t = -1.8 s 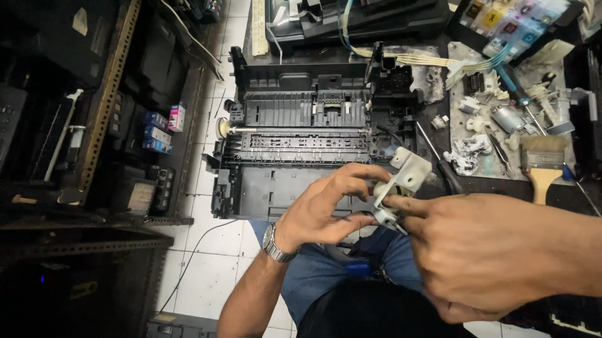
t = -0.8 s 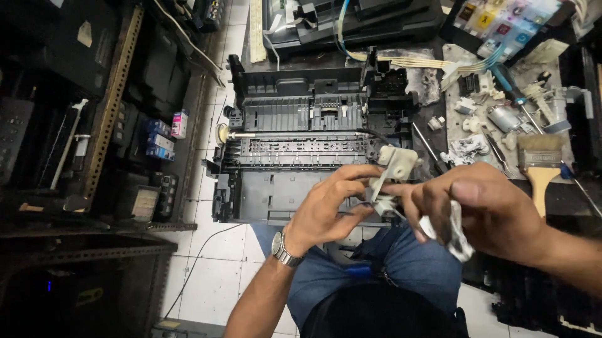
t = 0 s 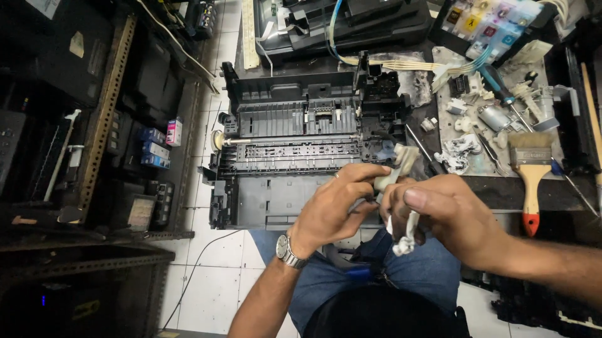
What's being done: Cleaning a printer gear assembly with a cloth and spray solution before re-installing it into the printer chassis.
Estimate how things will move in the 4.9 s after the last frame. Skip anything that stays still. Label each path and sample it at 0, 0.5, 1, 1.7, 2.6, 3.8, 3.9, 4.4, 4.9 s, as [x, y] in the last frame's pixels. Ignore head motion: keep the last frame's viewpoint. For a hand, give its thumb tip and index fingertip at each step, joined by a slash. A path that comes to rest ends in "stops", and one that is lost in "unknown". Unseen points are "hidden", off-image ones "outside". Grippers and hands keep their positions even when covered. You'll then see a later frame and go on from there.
white plastic pump housing: [399, 171] [396, 167] [332, 163] [317, 165] [316, 168] [317, 170] stops
small white wiping tissue: [405, 235] [386, 238] [397, 207] [455, 143] [446, 137] stops
white plastic rotor with shaft: [466, 125] [466, 125] [466, 125] [466, 125] [466, 122] [468, 121] [466, 121] [435, 153] [383, 189]
left hand: [377, 203]/[373, 192] [366, 199]/[373, 192] [327, 191]/[313, 175] [322, 194]/[301, 178] [321, 194]/[303, 179] [321, 196]/[305, 182] stops
right hand: [407, 196]/[401, 242] [381, 194]/[383, 234] [421, 203]/[397, 202] [449, 152]/[468, 136] [474, 125]/[480, 118] [485, 125]/[493, 118] [481, 127]/[490, 120] [456, 165]/[468, 155] [401, 195]/[411, 188]

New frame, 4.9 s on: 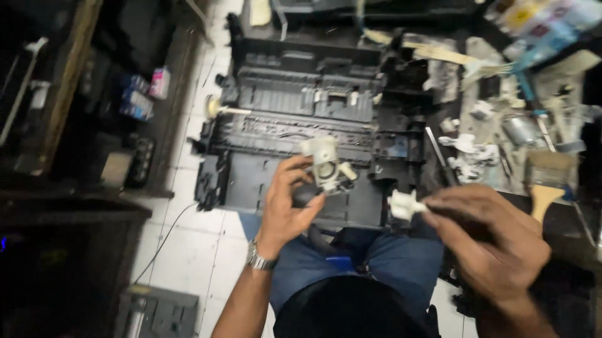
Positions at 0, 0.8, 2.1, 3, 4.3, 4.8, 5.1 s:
white plastic rotor with shaft: [404, 205] [325, 184] [379, 163] [334, 186] [350, 185] stops
left hand: [322, 193]/[308, 179] [329, 202]/[313, 184] [329, 200]/[311, 184] [329, 207]/[309, 190] [338, 204]/[315, 195] stops
right hand: [422, 214]/[436, 209] [337, 193]/[347, 181] [395, 180]/[395, 163] [337, 200]/[351, 190] [349, 199]/[356, 189] [347, 195]/[358, 190] [343, 196]/[357, 200]

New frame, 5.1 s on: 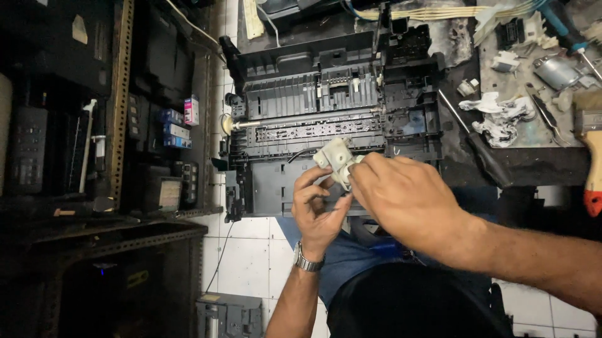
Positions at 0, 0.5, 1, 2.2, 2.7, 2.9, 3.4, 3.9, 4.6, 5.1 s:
white plastic pump housing: [338, 161] [339, 162] [340, 160] [326, 145] [321, 124] [330, 128] [362, 98] [361, 102] [355, 130] [353, 134]
white plastic rotor with shaft: [348, 173] [348, 173] [351, 173] [335, 160] [331, 140] [336, 137] [372, 114] [364, 115] [359, 139] [357, 143]
left hand: [348, 194]/[325, 193] [348, 194]/[323, 189] [348, 193]/[323, 187] [342, 179]/[318, 170] [342, 161]/[312, 158] [344, 163]/[313, 158] [378, 140]/[347, 133] [371, 142]/[342, 132] [363, 163]/[340, 155] [365, 161]/[336, 164]
right hand: [353, 186]/[367, 187] [371, 183]/[374, 186] [353, 180]/[366, 169] [342, 162]/[354, 152] [334, 140]/[358, 125] [350, 133]/[365, 108] [374, 112]/[402, 105] [575, 55]/[594, 34] [582, 144]/[596, 146] [499, 126]/[519, 102]

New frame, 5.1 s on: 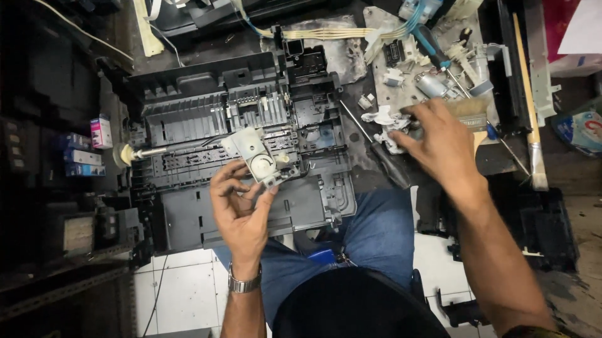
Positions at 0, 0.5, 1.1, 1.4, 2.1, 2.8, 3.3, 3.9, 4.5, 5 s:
white plastic pump housing: [257, 158] [255, 161] [258, 162] [260, 162] [264, 165] [268, 167] [269, 165] [269, 168] [269, 169] [265, 172]
small white wiping tissue: [384, 116] [412, 83] [373, 80] stops
crumpled ink-stained tissue: [393, 139] [398, 100] [386, 94] stops
white plastic rotor with shaft: [262, 166] [260, 169] [262, 170] [264, 170] [266, 174] [270, 175] [271, 173] [272, 176] [270, 179] [265, 185]
small grey toothed gear: hidden [413, 121] [413, 121] [413, 121] [413, 121] [413, 121] [417, 125] [441, 135] [329, 179] [281, 180]
left hand: [274, 184]/[243, 190] [269, 192]/[243, 190] [270, 191]/[245, 190] [272, 192]/[249, 189] [269, 194]/[249, 186] [274, 196]/[251, 186] [274, 195]/[253, 188] [276, 197]/[253, 188] [273, 199]/[252, 187] [272, 205]/[249, 192]
right hand: [392, 136]/[405, 114] [421, 83]/[432, 81] [429, 96]/[432, 88] [434, 130]/[440, 114] [426, 147]/[431, 145] [414, 133]/[424, 110] [418, 135]/[424, 127] [455, 129]/[439, 137] [326, 195]/[338, 169] [282, 201]/[285, 173]

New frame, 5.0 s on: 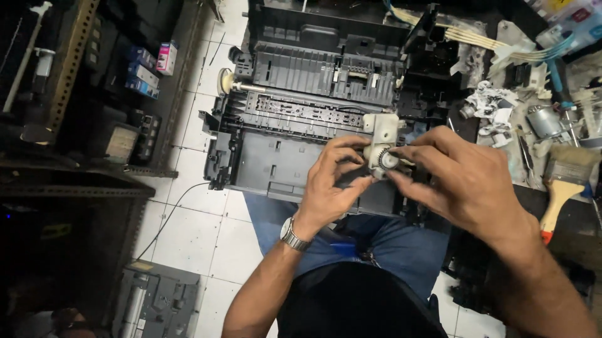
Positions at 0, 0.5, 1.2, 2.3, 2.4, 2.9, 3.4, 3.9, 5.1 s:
small grey toothed gear: [388, 159] [387, 160] [381, 156] [381, 155] [382, 155] [384, 155] [389, 156] [519, 135] [513, 154]
right hand: [390, 178]/[406, 152] [398, 178]/[394, 149] [389, 171]/[395, 153] [383, 166]/[398, 156] [381, 163]/[401, 154] [394, 164]/[412, 145] [388, 172]/[409, 145] [520, 141]/[549, 140] [527, 149]/[541, 152]

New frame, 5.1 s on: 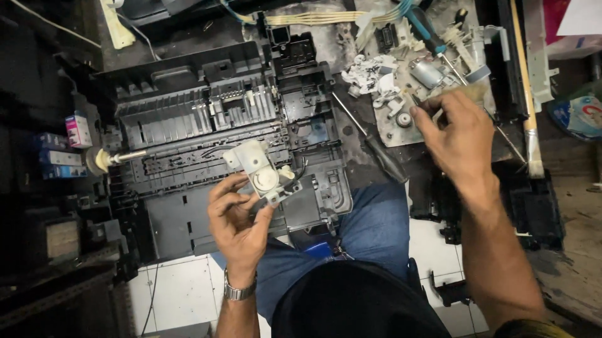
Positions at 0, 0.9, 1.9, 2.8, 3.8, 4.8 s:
white plastic pump housing: [261, 172] [261, 173] [261, 173] [258, 169] [256, 180] [255, 186]
small white wiping tissue: [367, 69] [369, 16] [358, 86] [352, 84] stops
crumpled ink-stained tissue: [383, 84] [369, 30] [369, 95] [373, 88] [373, 88] hidden
white plastic rotor with shaft: [265, 179] [266, 180] [266, 180] [260, 178] [258, 188] [258, 196]
small grey toothed gear: [404, 119] [404, 119] [404, 119] [398, 119] [324, 184] [303, 178]
left hand: [269, 203]/[243, 197] [266, 203]/[244, 197] [270, 204]/[245, 196] [265, 201]/[242, 192] [264, 210]/[244, 199] [269, 218]/[244, 205]
right hand: [411, 112]/[425, 110] [375, 37]/[394, 34] [380, 95]/[385, 67] [398, 133]/[413, 109] [346, 192]/[317, 175] [320, 182]/[301, 161]

